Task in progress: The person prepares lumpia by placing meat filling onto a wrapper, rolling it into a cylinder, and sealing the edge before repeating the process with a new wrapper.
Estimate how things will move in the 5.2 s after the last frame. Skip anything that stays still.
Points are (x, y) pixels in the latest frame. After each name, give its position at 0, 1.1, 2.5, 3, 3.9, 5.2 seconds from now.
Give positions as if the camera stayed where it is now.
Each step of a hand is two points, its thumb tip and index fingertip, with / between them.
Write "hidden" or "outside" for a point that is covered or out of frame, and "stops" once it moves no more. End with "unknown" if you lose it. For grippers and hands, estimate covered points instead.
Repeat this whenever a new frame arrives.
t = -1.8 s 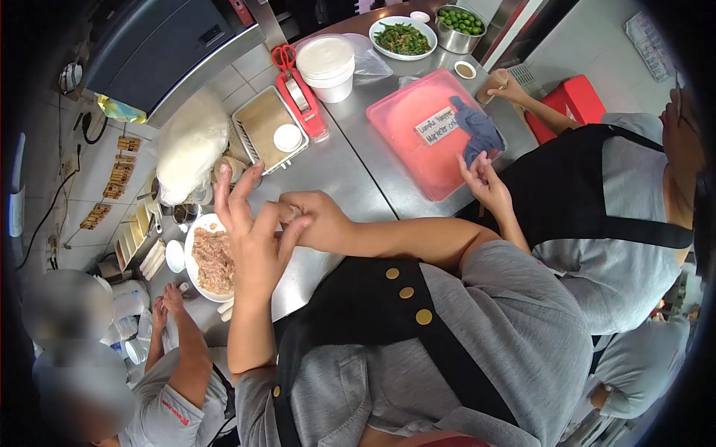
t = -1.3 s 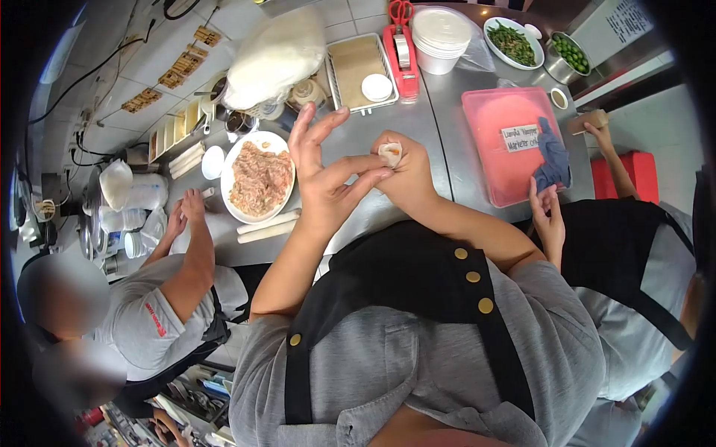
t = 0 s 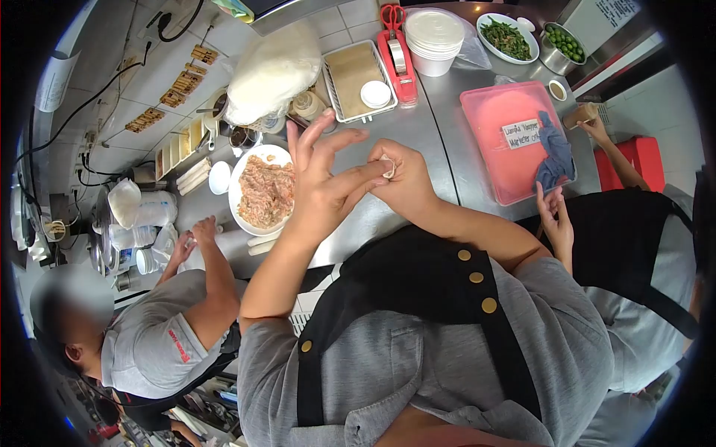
rolled lumpia: (387, 168) (391, 171) (334, 210) (348, 184) (362, 166) (350, 172)
left hand: (375, 183)/(382, 170) (376, 178)/(383, 168) (309, 224)/(324, 200) (222, 154)/(230, 145) (220, 198)/(222, 191) (354, 181)/(337, 176)
right hand: (361, 177)/(371, 169) (363, 180)/(375, 172) (333, 237)/(329, 214) (334, 203)/(333, 194) (338, 185)/(353, 174) (329, 190)/(341, 180)

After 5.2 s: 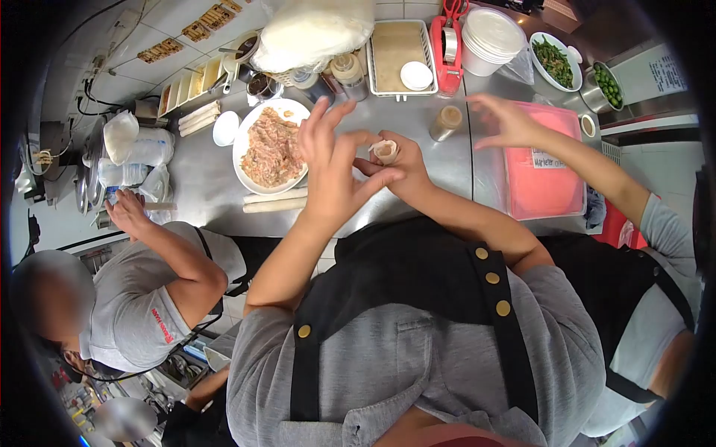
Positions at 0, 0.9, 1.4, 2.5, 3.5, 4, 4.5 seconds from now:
rolled lumpia: (384, 151) (387, 157) (384, 160) (370, 165) (330, 184) (310, 198) (312, 217)
left hand: (394, 164)/(377, 154) (383, 174)/(381, 166) (370, 179)/(367, 159) (355, 174)/(348, 161) (314, 211)/(300, 197) (286, 217)/(277, 211) (276, 253)/(272, 238)
right hand: (357, 165)/(372, 157) (362, 166)/(373, 158) (354, 179)/(367, 168) (337, 185)/(354, 173) (293, 207)/(303, 191) (275, 236)/(253, 178) (289, 252)/(257, 197)

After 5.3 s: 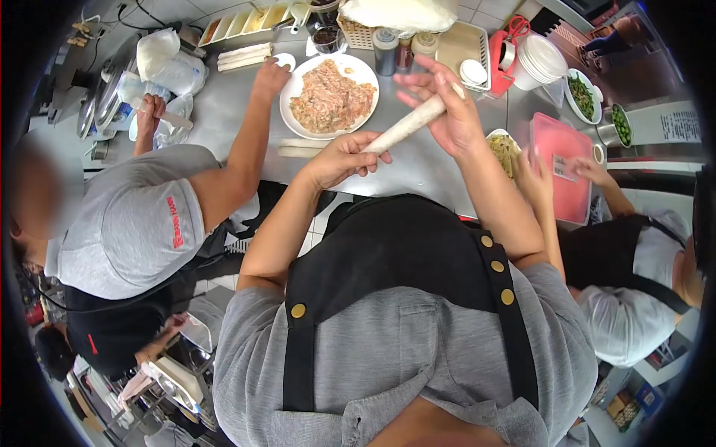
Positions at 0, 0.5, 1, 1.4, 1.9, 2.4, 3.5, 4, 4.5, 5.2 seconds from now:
rolled lumpia: (412, 122) (332, 169) (308, 156) (307, 152) (318, 150) (341, 152) stops
torn lumpia wrapper: hidden hidden hidden hidden hidden hidden outside outside outside (436, 47)
pink lidded container with label: (562, 170) (562, 170) (562, 170) (562, 170) (562, 170) (562, 170) (562, 170) (491, 141) (523, 165) (539, 166)
left hand: (377, 157)/(388, 141) (308, 184)/(315, 170) (290, 169)/(287, 156) (293, 170)/(283, 139) (285, 165)/(288, 131) (277, 167)/(268, 150) (420, 20)/(421, 11) (421, 22)/(419, 15) outside outside
right hand: (441, 73)/(420, 59) (371, 180)/(362, 169) (356, 169)/(348, 162) (351, 175)/(342, 161) (353, 172)/(354, 135) (387, 171)/(385, 158) (424, 132)/(424, 122) (438, 128)/(438, 106) (488, 136)/(491, 113) (473, 63)/(469, 40)

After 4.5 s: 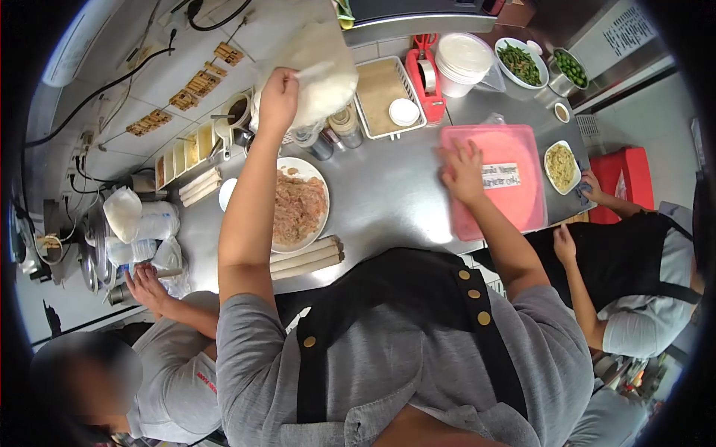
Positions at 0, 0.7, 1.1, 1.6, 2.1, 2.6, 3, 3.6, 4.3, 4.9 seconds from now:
torn lumpia wrapper: (308, 61) (340, 164) (402, 190) (491, 218) (519, 223) (507, 221) (494, 223) (440, 232) (420, 202) (405, 175)
round lumpia wrapper: hidden hidden hidden hidden hidden hidden hidden hidden (296, 121) (300, 60)
left hand: (293, 78)/(294, 74) (253, 117)/(281, 101) (343, 198)/(326, 167) (476, 242)/(474, 205) (483, 232)/(485, 211) (466, 222)/(467, 197) (445, 216)/(447, 205) (343, 302)/(337, 293) (386, 217)/(393, 164) (325, 79)/(318, 69)
right hand: (447, 173)/(441, 149) (386, 155)/(376, 113) (449, 158)/(400, 150) (529, 179)/(495, 170) (559, 196)/(538, 183) (557, 199)/(519, 172) (544, 202)/(504, 177) (473, 207)/(429, 196) (406, 199)/(386, 183) (411, 157)/(402, 150)

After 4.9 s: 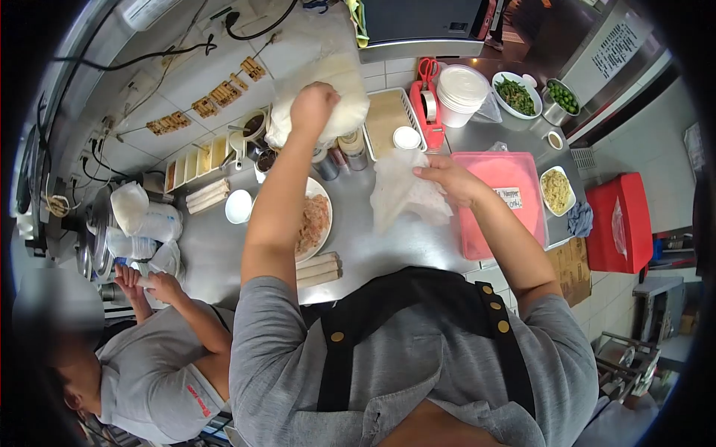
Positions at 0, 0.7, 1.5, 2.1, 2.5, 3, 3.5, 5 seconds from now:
torn lumpia wrapper: (406, 188) (326, 85) hidden hidden hidden hidden hidden hidden
round lumpia wrapper: (319, 78) (249, 220) (360, 182) (388, 221) stops
left hand: (338, 100)/(332, 91) (220, 190)/(220, 196) (327, 176)/(328, 169) (363, 258)/(376, 249) (335, 226)/(309, 195) (326, 214)/(317, 197) (294, 240)/(284, 213) (278, 191)/(283, 170)
right hand: (412, 170)/(404, 165) (318, 65)/(330, 63) (390, 164)/(383, 154) (427, 240)/(419, 237) (426, 234)/(413, 225) (431, 231)/(422, 222) (430, 233)/(422, 225) (441, 225)/(433, 217)

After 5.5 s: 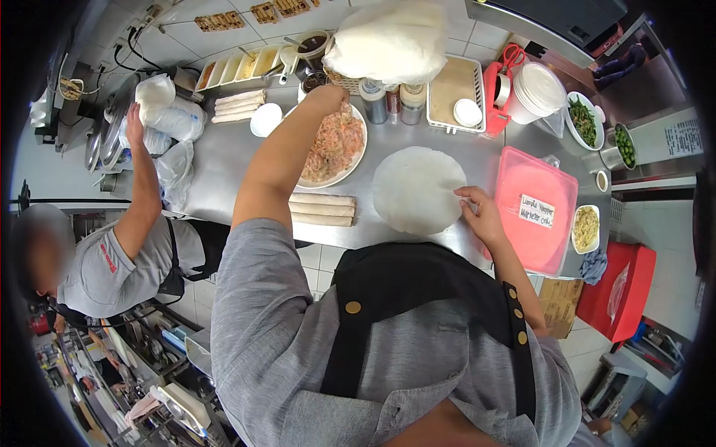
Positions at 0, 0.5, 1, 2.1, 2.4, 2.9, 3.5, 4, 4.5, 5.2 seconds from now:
portion of meat filling: (341, 111) (319, 131) (320, 160) (439, 201) (436, 200) (439, 201) (440, 205) (453, 205) (445, 204) (429, 202)
left hand: (336, 108)/(344, 103) (325, 138)/(317, 130) (317, 174)/(324, 153) (432, 204)/(434, 196) (432, 202)/(436, 188) (433, 208)/(437, 193) (434, 219)/(440, 198) (453, 211)/(453, 202) (437, 209)/(434, 202) (350, 160)/(343, 140)
right hand: (463, 204)/(458, 193) (465, 206)/(461, 196) (460, 211)/(455, 199) (439, 212)/(443, 188) (440, 210)/(441, 193) (444, 211)/(447, 199) (446, 220)/(447, 200) (456, 214)/(458, 205) (452, 220)/(455, 201) (442, 209)/(445, 190)

